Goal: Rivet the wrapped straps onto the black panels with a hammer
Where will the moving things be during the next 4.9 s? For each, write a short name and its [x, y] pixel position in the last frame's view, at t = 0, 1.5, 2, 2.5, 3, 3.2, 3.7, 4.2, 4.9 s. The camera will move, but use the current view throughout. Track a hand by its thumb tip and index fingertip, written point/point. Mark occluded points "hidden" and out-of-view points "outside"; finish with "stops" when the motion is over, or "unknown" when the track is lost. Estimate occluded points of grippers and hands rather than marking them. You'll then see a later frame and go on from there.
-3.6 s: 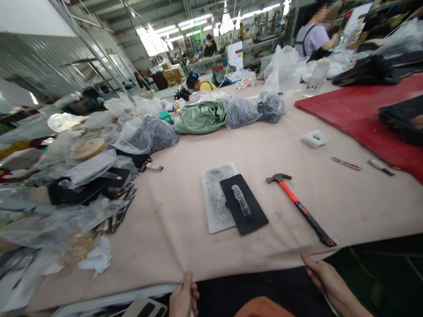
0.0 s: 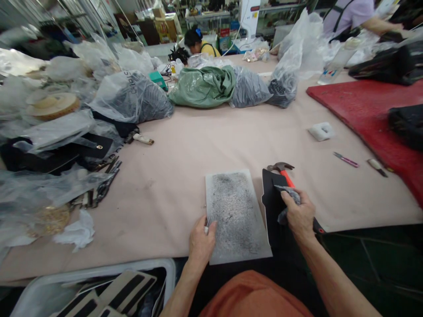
black panel with wrapped strap: [282, 208] [248, 216] [253, 216] [287, 207] [290, 209] [290, 209] [284, 206] [271, 193] [241, 203]
speckled white cutting board: [235, 216] [235, 220] [235, 220] [237, 212] [235, 213] [226, 213] [215, 196] [219, 200] [217, 203]
white-handled punch tool: [207, 227] [239, 186] [220, 177] [216, 172] [216, 173] [191, 182] [174, 197] [181, 202] [179, 195]
left hand: [213, 222]/[211, 216] [244, 187]/[242, 179] [226, 174]/[223, 172] [220, 176]/[219, 173] [216, 175]/[216, 173] [194, 184]/[192, 182] [179, 198]/[176, 194] [185, 200]/[183, 198] [185, 193]/[182, 191]
right hand: [283, 191]/[286, 190] [244, 207]/[251, 192] [251, 206]/[255, 192] [285, 200]/[297, 190] [264, 245]/[261, 255] [263, 216]/[261, 227] [280, 198]/[290, 188] [270, 191]/[272, 195] [258, 183]/[254, 175]

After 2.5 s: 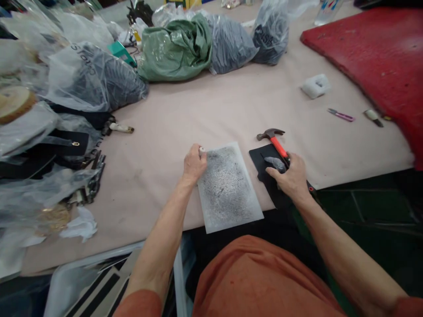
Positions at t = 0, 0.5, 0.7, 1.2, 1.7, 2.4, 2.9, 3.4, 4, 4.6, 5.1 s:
black panel with wrapped strap: [275, 173] [277, 174] [277, 174] [271, 173] [258, 162] [230, 177] [232, 181] [235, 173] stops
speckled white cutting board: [226, 186] [226, 187] [216, 189] [205, 174] [210, 178] stops
white-handled punch tool: [201, 151] [202, 151] [177, 165] [162, 182] [170, 186] [166, 179] [170, 181] [170, 179] [213, 145] stops
left hand: [205, 153]/[204, 151] [202, 154]/[202, 151] [181, 166]/[178, 164] [167, 182]/[164, 179] [173, 183]/[172, 182] [172, 176]/[170, 175] [174, 178]/[172, 177] [174, 178]/[172, 178] [217, 143]/[213, 140] [212, 144]/[210, 145] [215, 144]/[212, 144]
right hand: [272, 167]/[284, 155] [253, 211]/[252, 219] [250, 185]/[250, 195] [266, 165]/[276, 154] [254, 160]/[258, 163] [244, 154]/[241, 147] [233, 166]/[237, 151] [229, 177]/[230, 170] [227, 177]/[229, 166] stops

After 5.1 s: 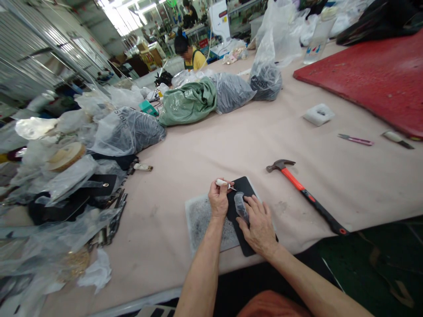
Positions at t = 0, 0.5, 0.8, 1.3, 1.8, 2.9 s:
orange and black claw hammer: [305, 193] [305, 193] [305, 193] [305, 193] [304, 193] [281, 163]
white-handled punch tool: [223, 183] [223, 183] [224, 184] [233, 183] stops
left hand: [225, 182]/[223, 181] [226, 182]/[224, 181] [226, 182]/[225, 181] [237, 185]/[236, 181] [238, 186]/[237, 182] [237, 187]/[237, 185]
right hand: [241, 216]/[241, 203] [241, 217]/[241, 203] [241, 217]/[241, 203] [243, 223]/[242, 206] [308, 202]/[307, 198] [275, 178]/[285, 186]

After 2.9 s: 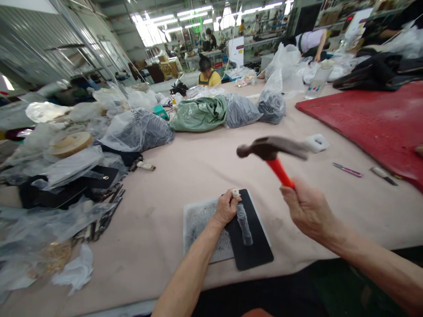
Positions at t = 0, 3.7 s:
left hand: [238, 198]/[239, 196] [89, 251]/[91, 248]

